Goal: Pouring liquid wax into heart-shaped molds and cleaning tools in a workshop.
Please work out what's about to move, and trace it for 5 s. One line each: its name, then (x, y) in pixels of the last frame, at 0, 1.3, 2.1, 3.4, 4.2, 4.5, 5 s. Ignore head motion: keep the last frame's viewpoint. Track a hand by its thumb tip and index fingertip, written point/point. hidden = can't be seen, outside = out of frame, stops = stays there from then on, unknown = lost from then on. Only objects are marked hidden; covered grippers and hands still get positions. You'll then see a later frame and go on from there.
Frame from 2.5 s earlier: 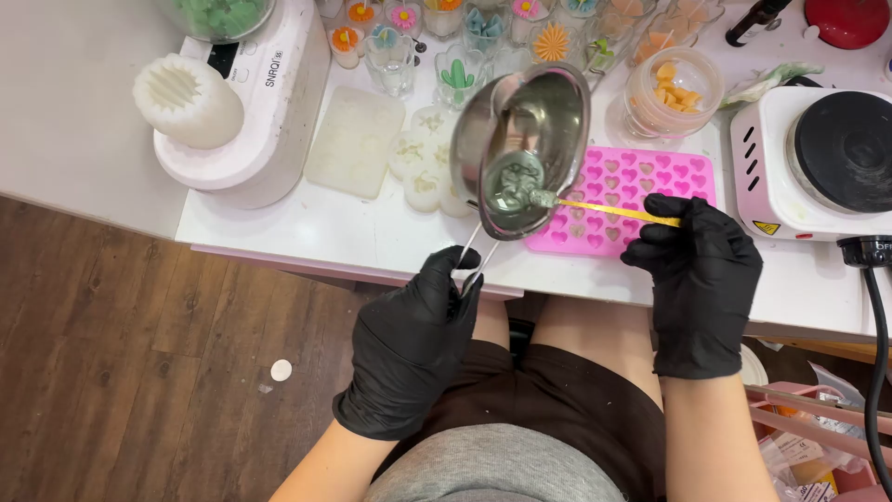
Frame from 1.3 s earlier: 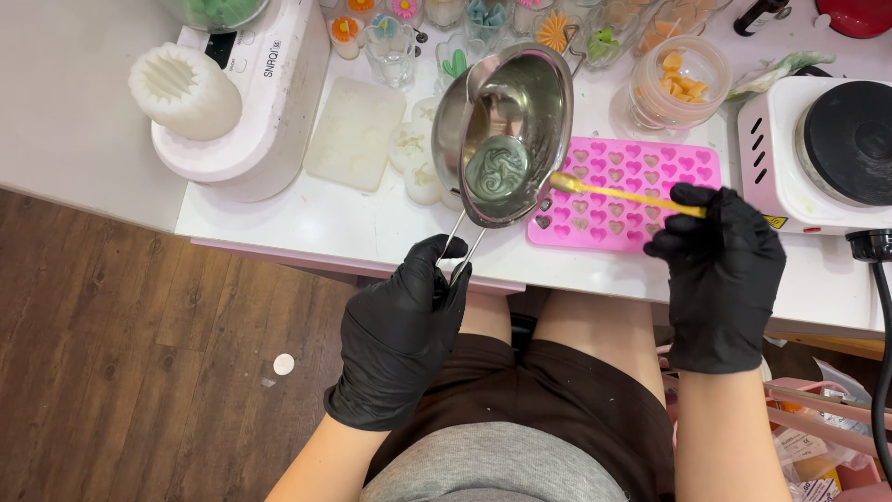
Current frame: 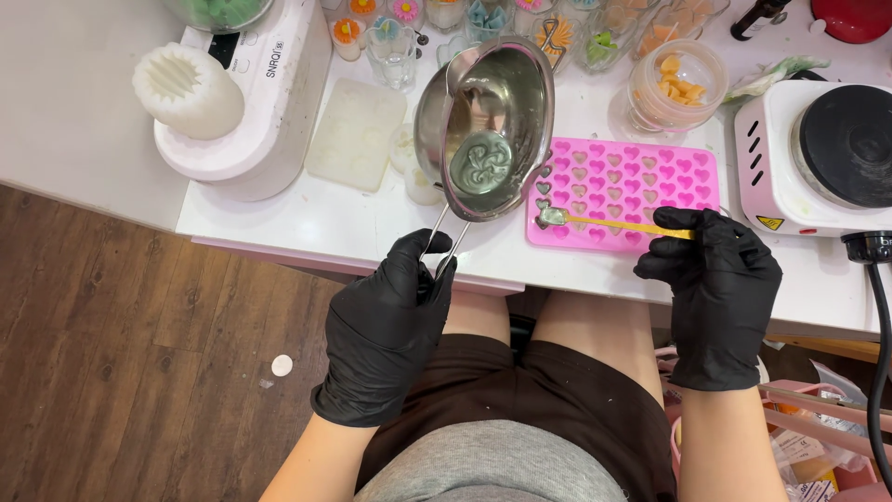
stainless steel melting pot: (486, 128) (556, 156) (538, 131) (541, 119) (587, 134) (544, 110) (525, 98)
small long-handled gold spoon: (620, 224) (638, 205) (646, 202) (667, 187) (638, 189) (658, 186) (671, 202)
left hand: (447, 269)/(440, 241) (491, 298)/(488, 263) (490, 269)/(482, 241) (496, 261)/(490, 229) (521, 276)/(522, 240) (495, 252)/(487, 222) (480, 246)/(471, 212)
right hand: (712, 224)/(688, 216) (699, 201)/(674, 193) (741, 211)/(712, 201) (768, 205)/(743, 191) (722, 195)/(690, 186) (756, 194)/(721, 188) (754, 209)/(727, 198)

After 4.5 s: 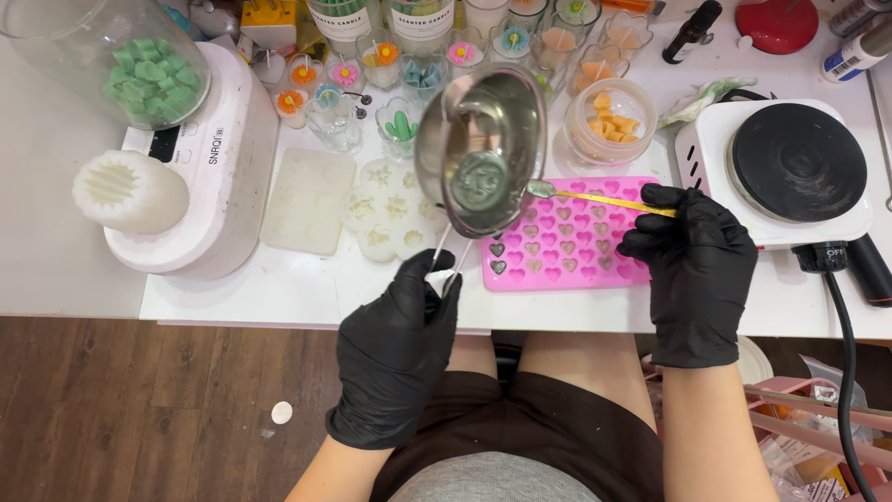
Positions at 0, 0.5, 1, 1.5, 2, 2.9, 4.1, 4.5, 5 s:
stainless steel melting pot: (482, 148) (464, 139) (478, 148) (505, 163) (471, 148) (475, 149) (464, 136) (471, 141) (512, 160)
small long-handled gold spoon: (610, 201) (626, 215) (624, 206) (588, 202) (612, 197) (617, 194) (621, 215) (625, 216) (606, 200)
left hand: (453, 284)/(441, 257) (439, 279)/(425, 249) (449, 282)/(439, 255) (459, 299)/(454, 268) (444, 284)/(432, 258) (446, 284)/(435, 256) (440, 272)/(425, 246) (443, 276)/(432, 248) (464, 293)/(459, 263)
right hand: (700, 202)/(669, 198) (701, 216)/(676, 207) (714, 213)/(688, 206) (652, 198)/(629, 191) (700, 197)/(671, 193) (704, 198)/(673, 192) (702, 215)/(677, 208) (697, 214)/(677, 206) (665, 198)/(649, 186)

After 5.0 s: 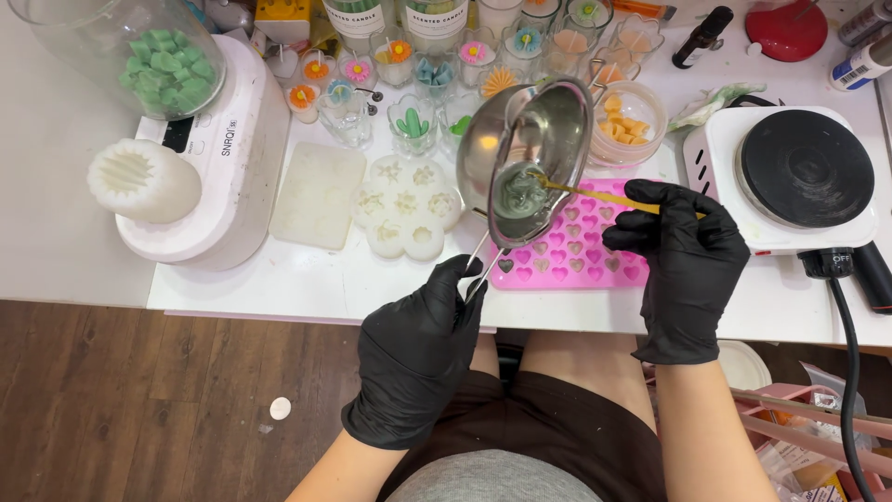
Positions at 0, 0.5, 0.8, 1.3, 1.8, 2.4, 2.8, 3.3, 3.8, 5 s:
stainless steel melting pot: (525, 159) (529, 158) (501, 140) (503, 143) (534, 156) (539, 165) (503, 146) (504, 150) (524, 159) (502, 146)
small long-handled gold spoon: (616, 201) (618, 210) (633, 219) (640, 224) (628, 198) (615, 212) (634, 227) (636, 234) (637, 201) (640, 235)
left hand: (474, 292)/(469, 262) (480, 290)/(476, 259) (466, 274)/(456, 247) (466, 275)/(458, 247) (482, 292)/(478, 259) (486, 293)/(478, 264) (463, 277)/(453, 248) (463, 282)/(453, 252) (476, 287)/(469, 258) (461, 280)/(450, 252)
right hand: (677, 200)/(660, 188) (703, 213)/(676, 206) (720, 225)/(699, 215) (711, 229)/(694, 218) (712, 202)/(690, 192) (701, 213)/(669, 208) (724, 230)/(697, 224) (714, 240)/(699, 228) (732, 215)/(710, 200) (726, 237)/(699, 229)

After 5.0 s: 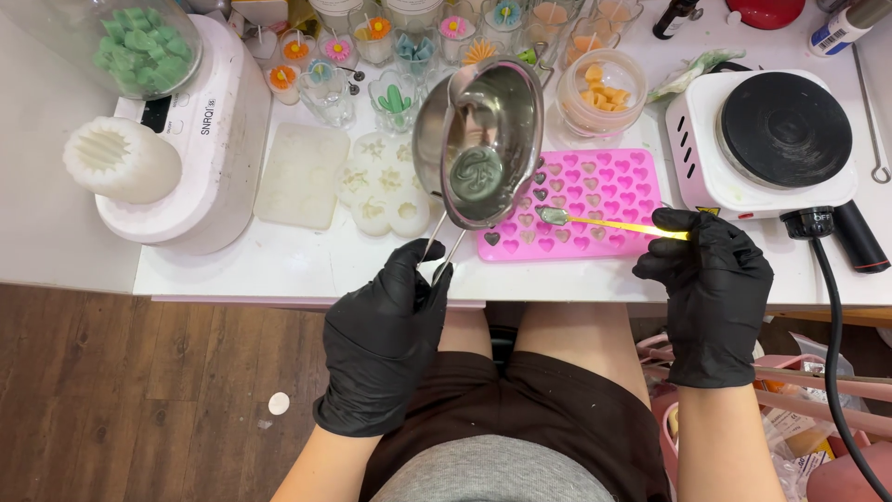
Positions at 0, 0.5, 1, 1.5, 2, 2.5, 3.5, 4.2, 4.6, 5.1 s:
stainless steel melting pot: (479, 141) (481, 140) (519, 164) (537, 171) (503, 153) (503, 154) (524, 162) (478, 141) (481, 145) (512, 157)
small long-handled gold spoon: (623, 226) (626, 231) (612, 201) (603, 214) (626, 240) (631, 251) (598, 204) (621, 203) (623, 205) (602, 191)
left hand: (444, 277)/(432, 249) (445, 277)/(433, 247) (468, 292)/(460, 262) (476, 303)/(471, 268) (457, 286)/(449, 255) (457, 286)/(449, 254) (472, 293)/(464, 261) (443, 278)/(431, 248) (445, 278)/(433, 248) (462, 288)/(453, 256)
right hand: (707, 225)/(681, 218) (705, 231)/(685, 224) (693, 204)/(670, 193) (688, 216)/(662, 207) (713, 241)/(686, 231) (712, 254)/(691, 246) (673, 203)/(647, 198) (704, 204)/(679, 196) (696, 203)/(678, 193) (677, 190)/(656, 179)

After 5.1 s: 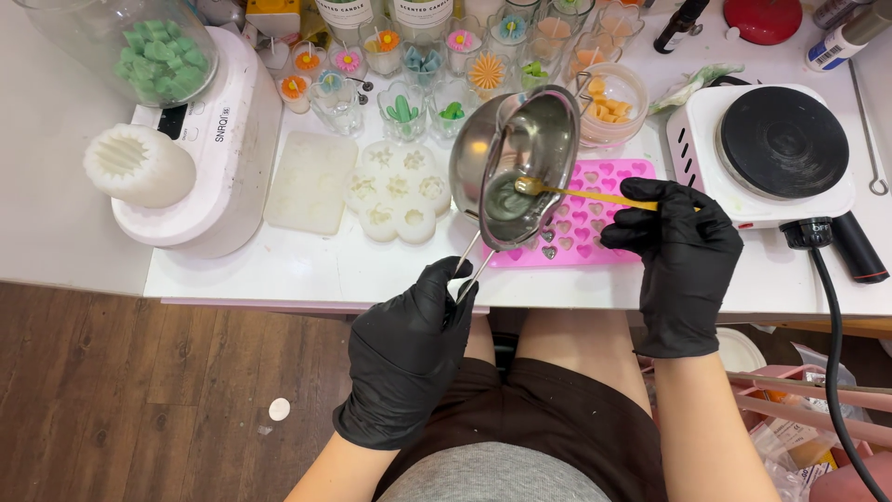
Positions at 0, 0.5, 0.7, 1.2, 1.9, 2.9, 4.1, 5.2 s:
stainless steel melting pot: (516, 165) (523, 165) (504, 156) (491, 151) (527, 167) (501, 156) (536, 170) (499, 159)
small long-handled gold spoon: (604, 198) (595, 204) (606, 210) (627, 225) (617, 207) (623, 233) (594, 212) (625, 255)
left hand: (466, 292)/(458, 261) (470, 293)/(465, 260) (460, 284)/(451, 255) (452, 279)/(442, 251) (473, 294)/(466, 261) (456, 284)/(448, 256) (479, 298)/(466, 264) (456, 283)/(443, 254)
right hand: (677, 197)/(656, 187) (669, 204)/(642, 198) (688, 208)/(659, 204) (699, 223)/(679, 217) (686, 212)/(668, 202) (701, 235)/(675, 228) (667, 211)/(642, 205) (701, 259)/(680, 250)

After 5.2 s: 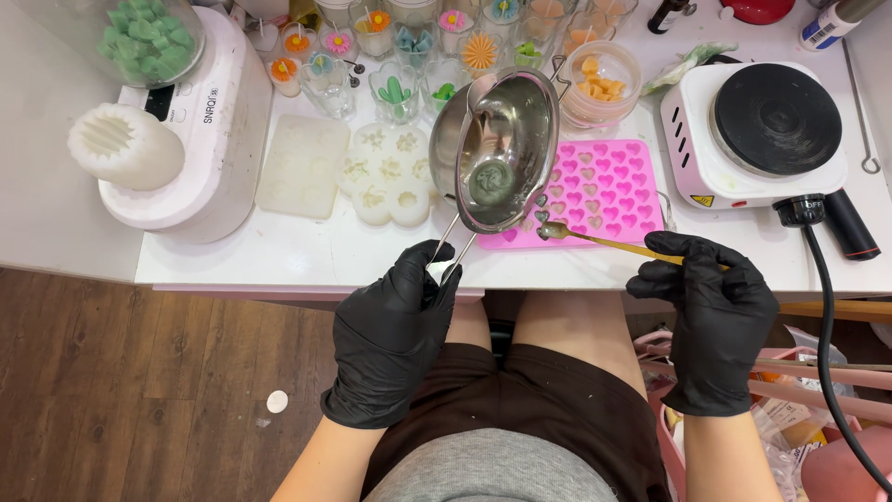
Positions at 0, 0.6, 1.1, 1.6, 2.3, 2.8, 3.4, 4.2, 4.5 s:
stainless steel melting pot: (495, 149) (522, 161) (539, 165) (491, 148) (495, 151) (494, 150) (530, 168) (465, 129) (471, 135)
small long-handled gold spoon: (623, 247) (622, 200) (601, 211) (622, 238) (626, 221) (622, 223) (606, 209) (617, 209) (616, 209)
left hand: (452, 276)/(439, 246) (468, 289)/(460, 255) (473, 292)/(465, 260) (445, 277)/(436, 247) (447, 279)/(438, 250) (447, 277)/(438, 248) (469, 297)/(459, 265) (434, 268)/(419, 239) (435, 272)/(425, 242)
right hand: (699, 250)/(678, 242) (706, 209)/(683, 197) (682, 209)/(652, 205) (705, 238)/(681, 229) (708, 224)/(682, 216) (690, 222)/(672, 214) (667, 207)/(648, 197) (692, 207)/(669, 204) (695, 205)/(672, 204)

